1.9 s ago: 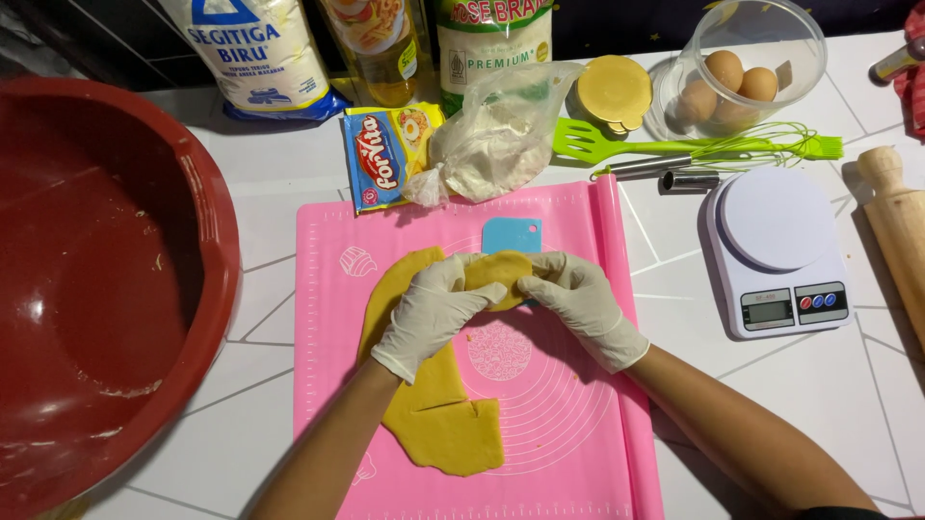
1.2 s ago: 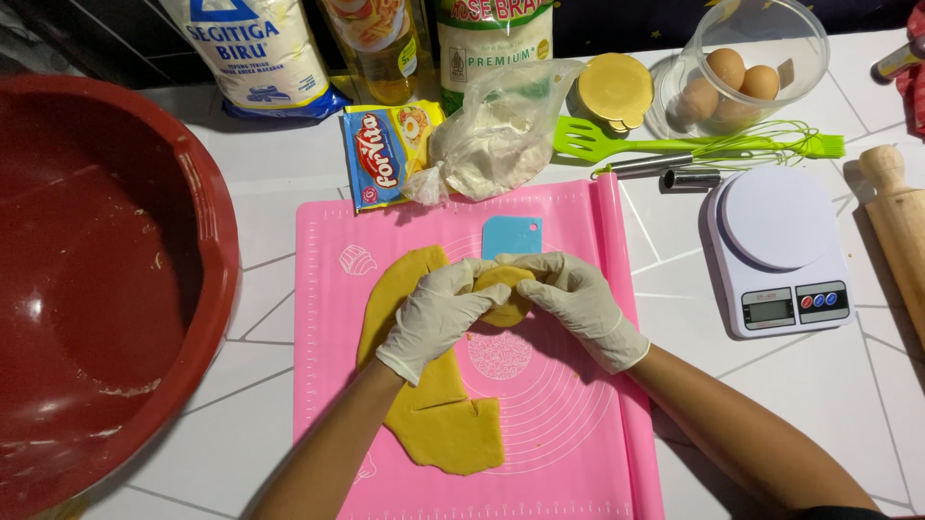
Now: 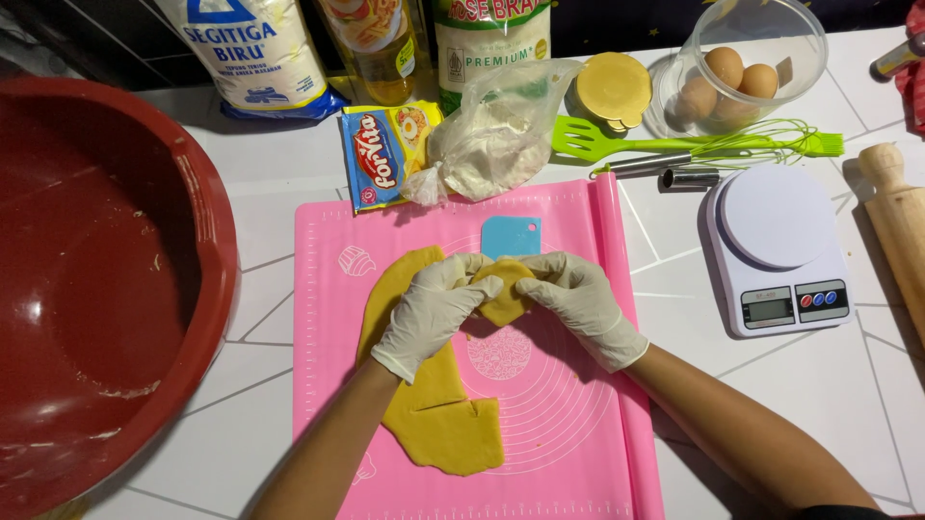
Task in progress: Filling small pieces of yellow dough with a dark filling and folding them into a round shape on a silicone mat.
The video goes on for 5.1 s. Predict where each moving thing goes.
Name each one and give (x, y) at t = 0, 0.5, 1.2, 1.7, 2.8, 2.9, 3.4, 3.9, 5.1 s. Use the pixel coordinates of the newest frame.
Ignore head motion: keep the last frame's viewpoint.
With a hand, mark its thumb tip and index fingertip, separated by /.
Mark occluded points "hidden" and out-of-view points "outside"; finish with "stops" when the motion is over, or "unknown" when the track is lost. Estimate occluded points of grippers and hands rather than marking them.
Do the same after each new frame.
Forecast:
right hand: (503, 281)/(508, 265) (516, 260)/(518, 249) (515, 262)/(519, 252) (506, 279)/(514, 262) (513, 255)/(513, 255) (512, 259)/(511, 260) (503, 279)/(510, 262) (518, 277)/(523, 264) (502, 281)/(509, 260)

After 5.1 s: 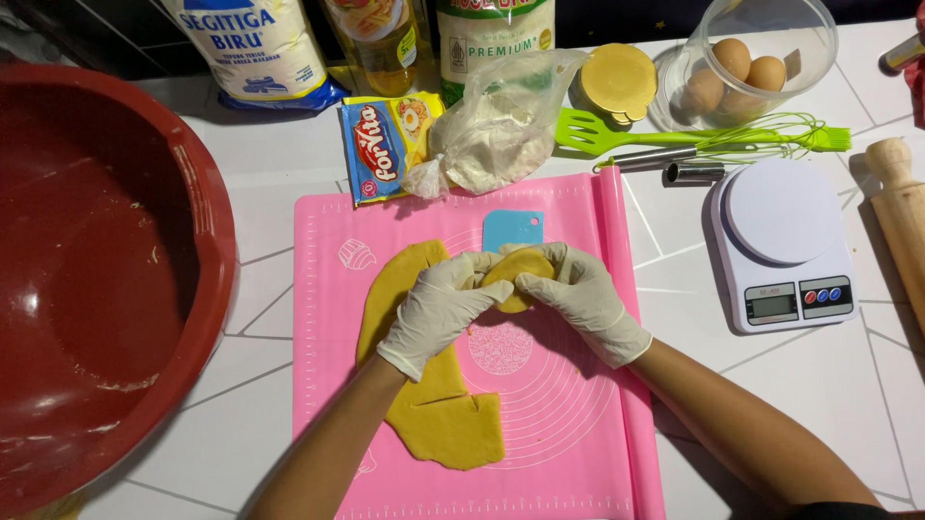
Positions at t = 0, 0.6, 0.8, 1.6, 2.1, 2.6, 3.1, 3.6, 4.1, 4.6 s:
small yellow dough disc: (517, 277) (511, 279) (507, 281) (510, 288) (508, 284) (512, 287) (502, 272) (505, 282) (508, 289) (508, 305)
left hand: (514, 289)/(502, 259) (519, 283)/(511, 256) (508, 277)/(500, 253) (521, 286)/(513, 263) (514, 282)/(506, 259) (521, 290)/(513, 265) (505, 272)/(490, 249) (513, 270)/(505, 251) (503, 271)/(503, 259) (509, 281)/(506, 270)
right hand: (504, 276)/(511, 254) (522, 257)/(525, 246) (518, 262)/(519, 247) (518, 256)/(517, 251) (501, 280)/(505, 254) (512, 271)/(515, 254) (525, 266)/(529, 250) (508, 263)/(511, 250) (514, 260)/(515, 249) (519, 277)/(507, 260)

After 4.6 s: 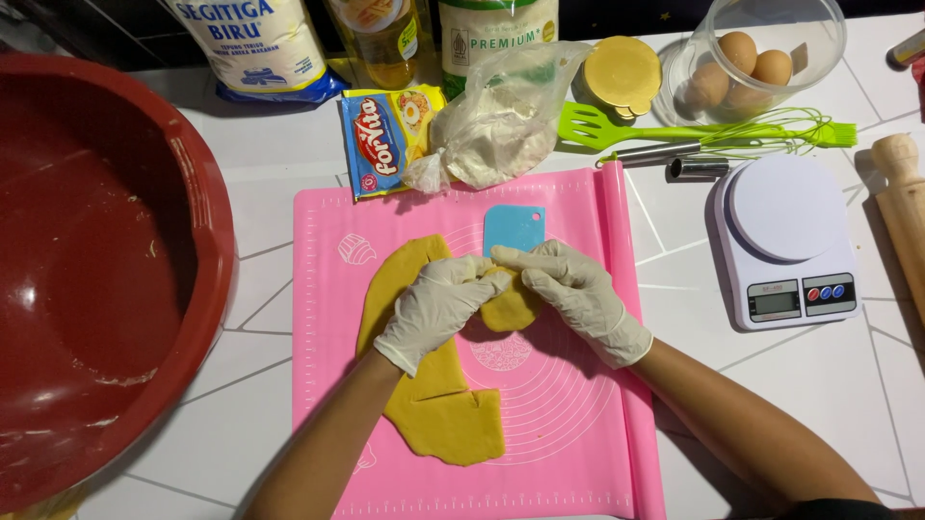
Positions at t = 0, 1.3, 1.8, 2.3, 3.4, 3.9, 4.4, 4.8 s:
small yellow dough disc: (509, 300) (506, 290) (512, 285) (512, 281) (514, 281) (516, 283) (510, 274) (517, 283)
left hand: (510, 276)/(507, 265) (506, 264)/(507, 262) (509, 269)/(504, 254) (502, 278)/(494, 257) (513, 276)/(505, 262) (491, 271)/(499, 268) (512, 279)/(502, 259) (509, 282)/(502, 268)
right hand: (520, 273)/(508, 256) (509, 277)/(506, 242) (517, 260)/(517, 239) (516, 263)/(517, 241) (509, 272)/(517, 257) (527, 250)/(526, 250) (520, 256)/(519, 234) (511, 266)/(513, 231)

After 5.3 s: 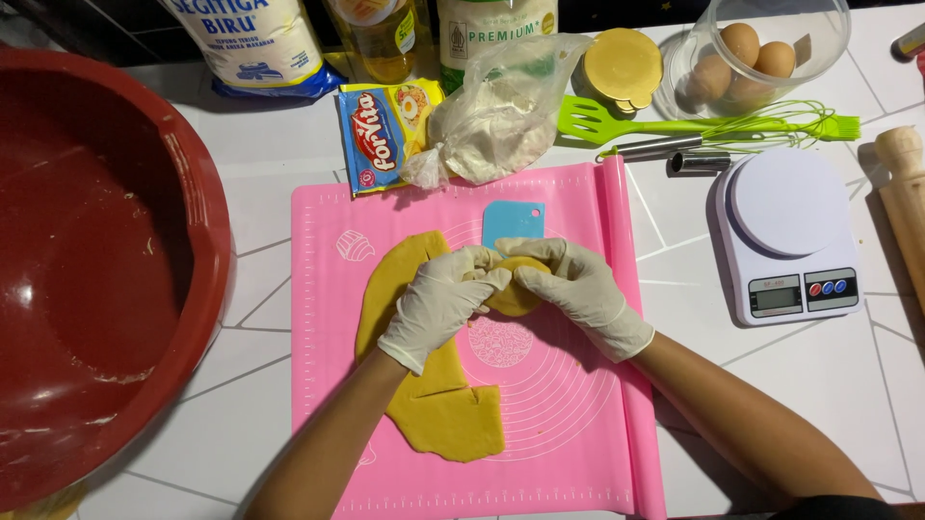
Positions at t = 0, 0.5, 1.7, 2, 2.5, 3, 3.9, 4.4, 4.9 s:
small yellow dough disc: (517, 286) (516, 278) (510, 280) (513, 278) (520, 276) (511, 272) (508, 273) (514, 268) (516, 284)
left hand: (508, 277)/(501, 267) (522, 268)/(511, 251) (500, 263)/(499, 255) (508, 288)/(496, 261) (522, 311)/(510, 269) (530, 290)/(516, 263) (494, 256)/(489, 253) (502, 264)/(493, 253) (505, 259)/(503, 241)
right hand: (500, 273)/(500, 246) (521, 250)/(517, 232) (519, 251)/(515, 235) (514, 260)/(516, 232) (528, 241)/(528, 230) (520, 245)/(521, 232) (506, 274)/(509, 236) (514, 257)/(515, 216) (559, 223)/(546, 222)

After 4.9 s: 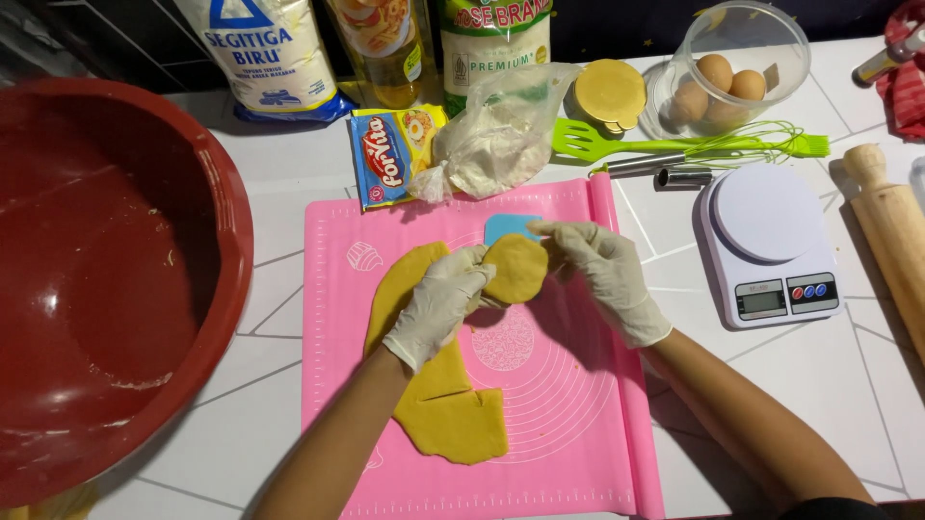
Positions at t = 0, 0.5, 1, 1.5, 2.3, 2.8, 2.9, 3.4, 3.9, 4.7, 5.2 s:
small yellow dough disc: (515, 269) (525, 283) (534, 280) (526, 268) stops
round gold cake board with tab: (608, 91) (608, 91) (608, 91) (608, 91) (610, 59) (477, 241) (472, 245) (465, 260) (464, 259) (481, 199) (486, 211)
left hand: (504, 262)/(502, 247) (496, 287)/(508, 259) (482, 270)/(489, 248) (472, 264)/(477, 244) (466, 255)/(477, 235) (456, 207)/(486, 220) (443, 213)/(472, 222) (428, 251)/(450, 235) (424, 249)/(465, 237) (433, 163)/(464, 156) (443, 185)/(475, 178)
right hand: (554, 227)/(542, 227) (531, 265)/(528, 250) (542, 256)/(541, 242) (601, 105)/(599, 97) (581, 95)/(624, 26) (484, 282)/(496, 235) (521, 187)/(528, 173) (501, 130)/(528, 127) (484, 110)/(518, 112) (484, 193)/(476, 187) (519, 236)/(489, 197)

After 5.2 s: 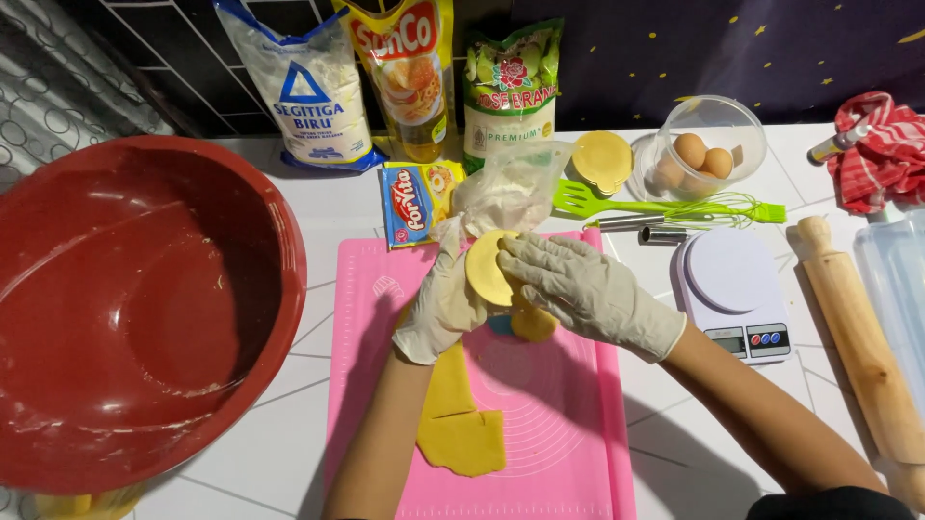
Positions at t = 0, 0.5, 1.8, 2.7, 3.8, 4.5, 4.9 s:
small yellow dough disc: (533, 321) (533, 321) (533, 321) (533, 309) (529, 290) (512, 281) (511, 284)
round gold cake board with tab: (499, 267) (514, 268) (500, 267) (485, 258) (514, 297) (505, 287) (510, 284)
left hand: (464, 243)/(489, 237) (476, 245)/(500, 241) (468, 245)/(491, 243) (447, 236)/(474, 229) (501, 270)/(530, 274) (499, 268)/(513, 257) (493, 259)/(517, 257)
right hand: (525, 295)/(503, 263) (508, 341)/(500, 297) (505, 309)/(499, 253) (523, 336)/(533, 278) (525, 274)/(528, 263) (529, 303)/(522, 282) (522, 294)/(524, 272)

